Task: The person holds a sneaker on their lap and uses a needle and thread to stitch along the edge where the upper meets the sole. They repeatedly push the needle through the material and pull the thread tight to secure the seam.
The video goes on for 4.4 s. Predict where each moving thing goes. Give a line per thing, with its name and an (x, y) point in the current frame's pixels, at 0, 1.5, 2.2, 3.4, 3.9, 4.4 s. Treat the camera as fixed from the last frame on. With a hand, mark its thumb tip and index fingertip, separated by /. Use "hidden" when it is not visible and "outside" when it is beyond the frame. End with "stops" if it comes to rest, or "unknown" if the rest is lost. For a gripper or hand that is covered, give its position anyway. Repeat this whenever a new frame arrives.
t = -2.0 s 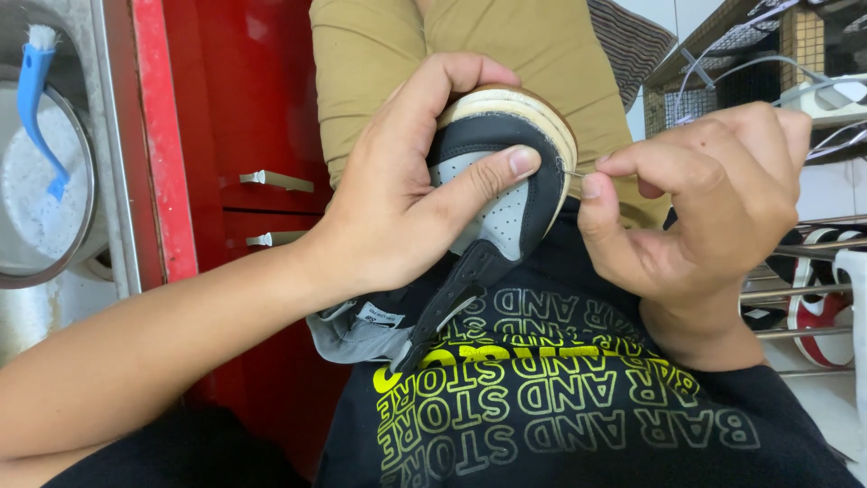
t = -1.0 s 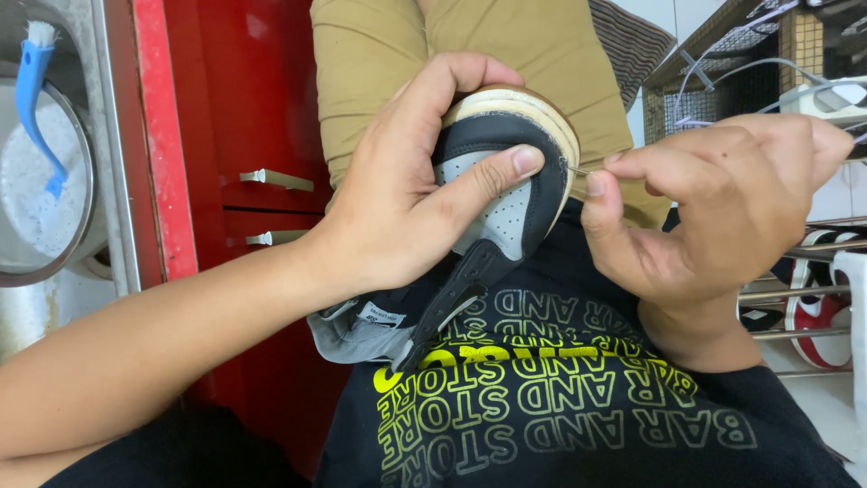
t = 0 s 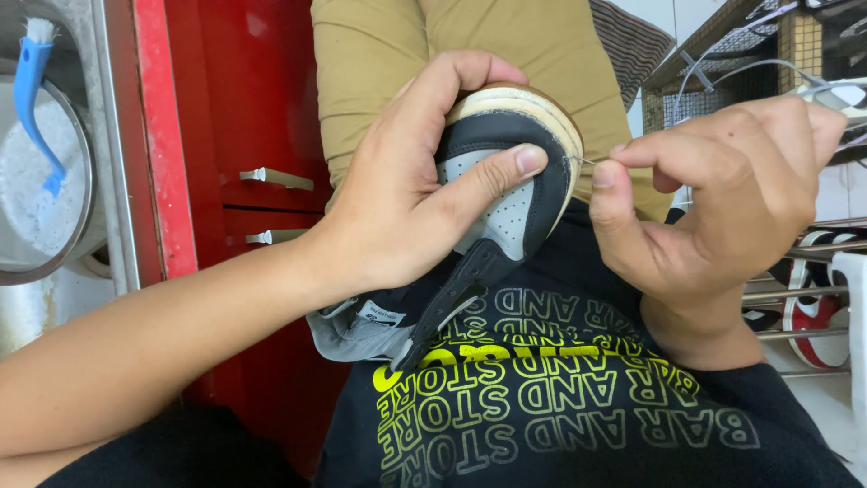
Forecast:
black and grey sneaker: (471, 230) (488, 248) (483, 232) (499, 240) (500, 240) (487, 233)
bent metal wire needle: (600, 163) (661, 165) (645, 171) (638, 226) (615, 267) (628, 261)
left hand: (531, 157)/(513, 87) (539, 174)/(519, 100) (542, 162)/(520, 89) (552, 191)/(546, 128) (553, 186)/(549, 128) (550, 174)/(546, 118)
right hand: (608, 157)/(625, 151) (635, 134)/(646, 137) (648, 140)/(658, 179) (595, 205)/(612, 194) (562, 250)/(570, 216) (577, 239)/(592, 232)

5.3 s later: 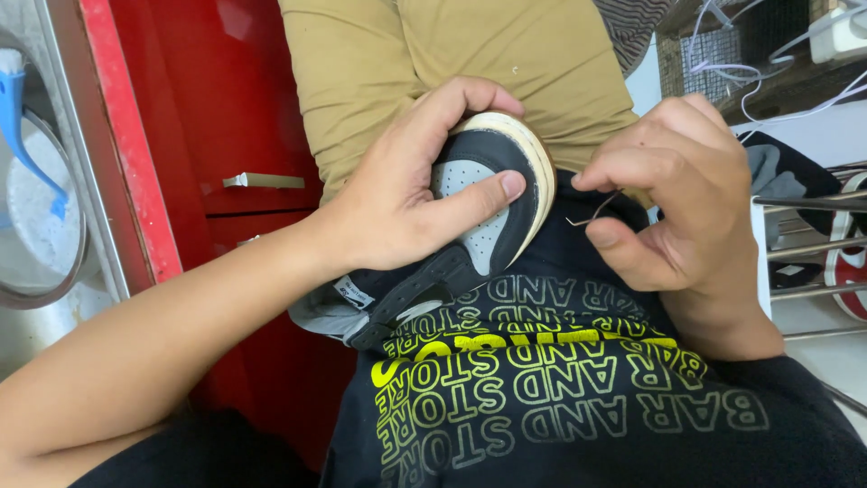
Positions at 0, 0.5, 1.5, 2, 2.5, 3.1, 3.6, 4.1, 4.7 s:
bent metal wire needle: (600, 207) (585, 195) (568, 190) (571, 196) (563, 189) (563, 187) (563, 180) (563, 174) (563, 170)
right hand: (597, 223)/(586, 177) (596, 174)/(592, 172) (603, 160)/(573, 182) (595, 170)/(582, 186) (591, 168)/(578, 178) (601, 163)/(577, 178) (613, 150)/(578, 176) (612, 148)/(580, 169) (577, 155)/(580, 159)

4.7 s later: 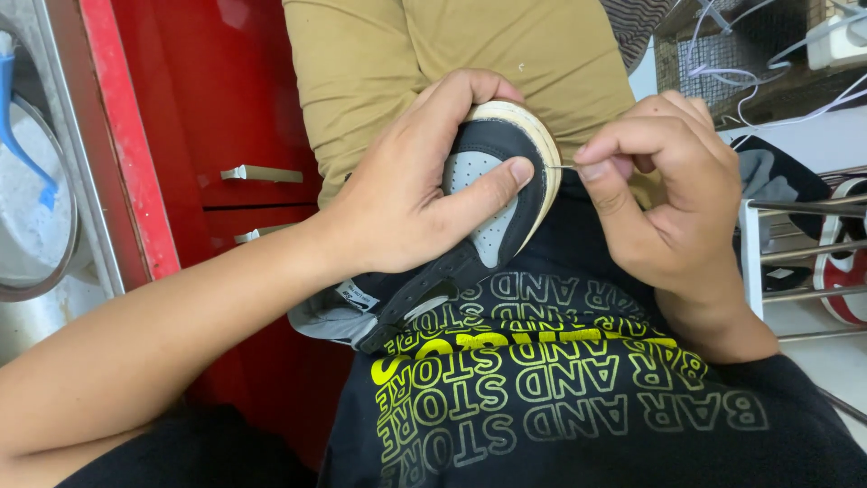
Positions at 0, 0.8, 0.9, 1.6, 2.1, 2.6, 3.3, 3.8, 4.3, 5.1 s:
black and grey sneaker: (467, 237) (468, 236) (469, 237) (469, 240) (469, 240) (474, 250) (478, 242) (477, 241) (486, 260) (481, 248)
bent metal wire needle: (570, 167) (568, 172) (569, 173) (578, 172) (581, 171) (652, 124) (573, 192) (568, 185) (604, 123) (573, 194)
left hand: (518, 167)/(515, 106) (519, 165)/(516, 105) (519, 165)/(516, 105) (522, 165)/(517, 105) (524, 166)/(518, 105) (527, 179)/(524, 119) (530, 176)/(528, 113) (529, 175)/(528, 115) (543, 207)/(540, 143) (531, 180)/(528, 125)
right hand: (585, 152)/(588, 156) (606, 155)/(587, 171) (607, 158)/(593, 171) (620, 170)/(603, 167) (627, 173)/(605, 159) (694, 106)/(683, 114) (587, 182)/(597, 177) (585, 184)/(599, 173) (617, 133)/(630, 115) (587, 189)/(601, 182)

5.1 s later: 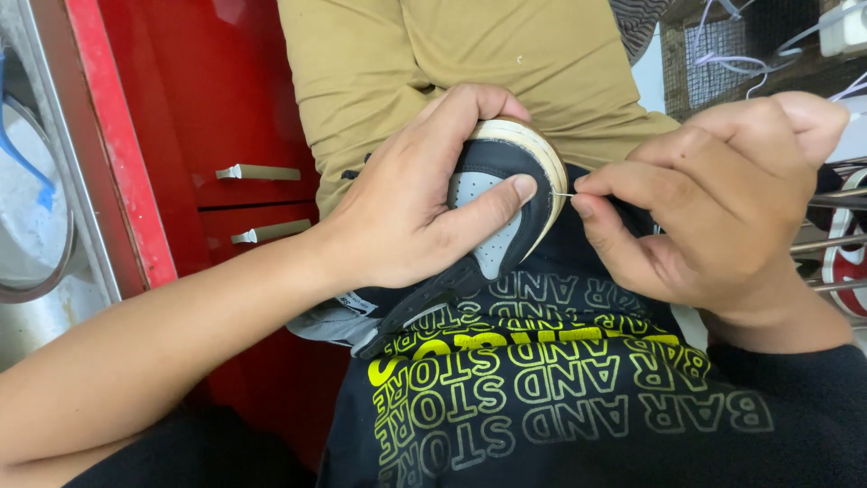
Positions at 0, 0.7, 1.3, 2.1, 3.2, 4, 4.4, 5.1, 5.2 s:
black and grey sneaker: (471, 251) (470, 249) (467, 246) (474, 251) (476, 252) (387, 187) (424, 266) (408, 299) (408, 301)
bent metal wire needle: (568, 194) (562, 186) (561, 181) (573, 194) (592, 162) (632, 136) (593, 219) (565, 188) (566, 185)
left hand: (522, 181)/(520, 123) (518, 178)/(520, 118) (516, 174)/(516, 118) (525, 180)/(525, 124) (526, 183)/(526, 120) (345, 92)/outside (465, 203)/(408, 48) (449, 233)/(390, 60) (444, 226)/(386, 61)
right hand: (581, 189)/(596, 181) (576, 182)/(597, 174) (581, 188)/(598, 178) (584, 188)/(605, 179) (605, 163)/(626, 156) (658, 127)/(668, 91) (615, 210)/(635, 176) (581, 189)/(617, 148) (576, 190)/(610, 150)

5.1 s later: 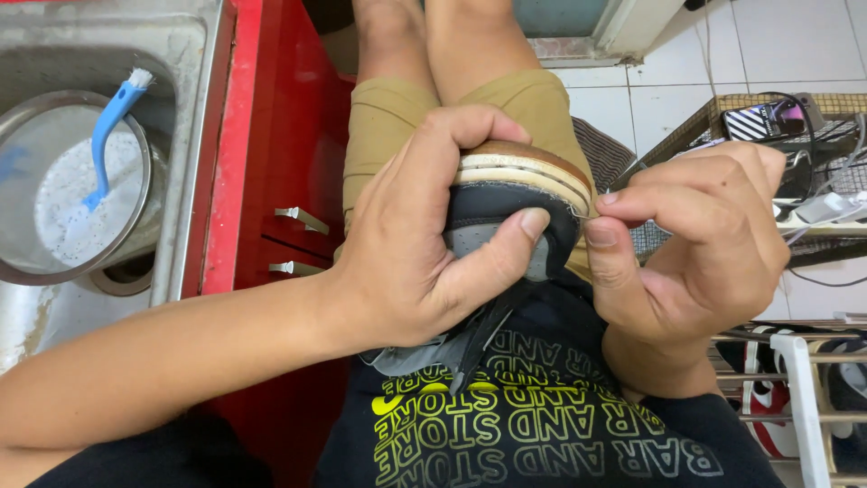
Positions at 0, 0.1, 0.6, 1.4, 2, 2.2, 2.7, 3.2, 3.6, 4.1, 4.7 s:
bent metal wire needle: (588, 214) (589, 213) (577, 201) (598, 214) (586, 243) (617, 220) (657, 209) (600, 206) stops
left hand: (530, 221)/(509, 131) (527, 217)/(508, 131) (519, 213)/(501, 127) (527, 214)/(503, 127) (537, 222)/(515, 139) (547, 231)/(526, 146) (531, 216)/(513, 128) (528, 212)/(514, 135) (529, 212)/(509, 128) (526, 212)/(514, 139) (527, 213)/(513, 136)
right hand: (599, 211)/(617, 197) (596, 211)/(612, 198) (586, 206)/(604, 184) (598, 219)/(620, 188) (584, 197)/(608, 188) (601, 187)/(614, 181) (676, 210)/(674, 178) (631, 185)/(632, 189) (624, 187)/(629, 186) stops

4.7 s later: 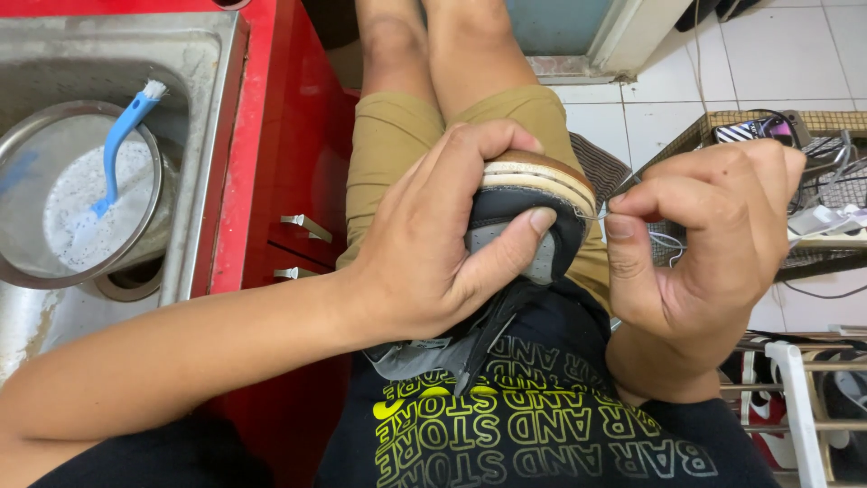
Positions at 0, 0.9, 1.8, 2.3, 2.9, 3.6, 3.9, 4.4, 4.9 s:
bent metal wire needle: (600, 217) (598, 211) (601, 216) (601, 214) (603, 214) (589, 259) (581, 215) (617, 266) (580, 214)
right hand: (626, 200)/(631, 205) (626, 199)/(627, 197) (626, 203)/(629, 209) (626, 201)/(628, 203) (630, 202)/(632, 204) (585, 207)/(598, 197) (584, 190)/(604, 199) (589, 195)/(595, 192) (578, 187)/(600, 193)

